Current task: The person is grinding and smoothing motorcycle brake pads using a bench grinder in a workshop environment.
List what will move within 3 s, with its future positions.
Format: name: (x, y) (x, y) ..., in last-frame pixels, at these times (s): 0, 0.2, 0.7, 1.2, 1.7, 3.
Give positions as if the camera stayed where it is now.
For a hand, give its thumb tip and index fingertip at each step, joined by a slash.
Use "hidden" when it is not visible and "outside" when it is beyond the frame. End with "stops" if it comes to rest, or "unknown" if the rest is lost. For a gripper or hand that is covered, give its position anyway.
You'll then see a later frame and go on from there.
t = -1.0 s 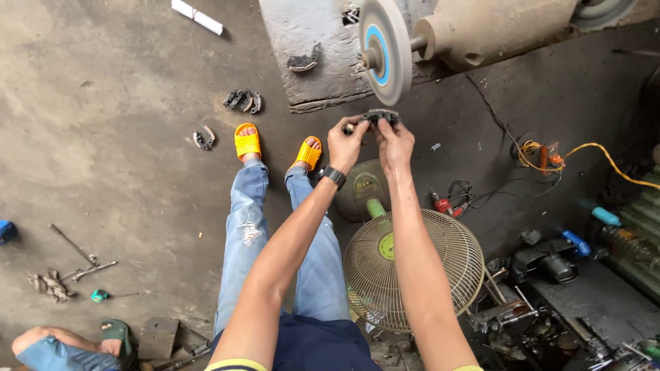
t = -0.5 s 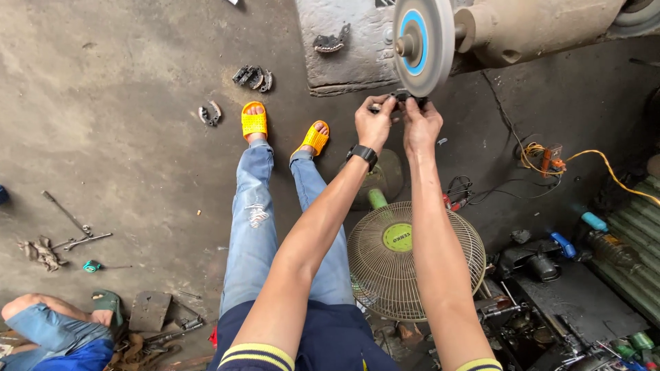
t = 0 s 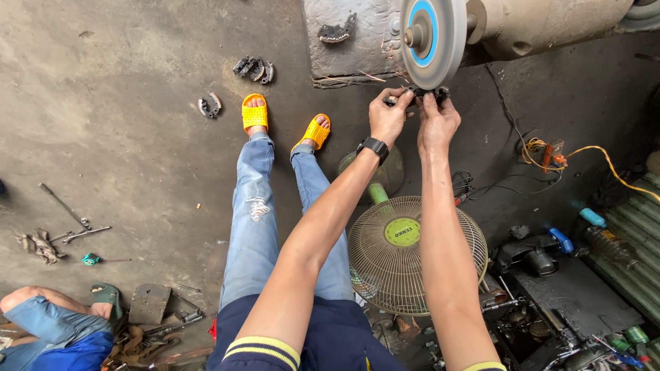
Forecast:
curved dark brake shoes: (426, 94) (428, 94) (412, 92) (404, 95) (400, 136) (410, 97)
left hand: (411, 93)/(407, 91) (414, 94)/(410, 94) (402, 100)/(399, 99) (395, 109)/(390, 108) (395, 146)/(387, 120) (412, 91)/(411, 90)
right hand: (426, 91)/(430, 87) (430, 91)/(430, 88) (418, 90)/(417, 90) (409, 97)/(406, 98) (398, 144)/(409, 132) (428, 96)/(429, 99)

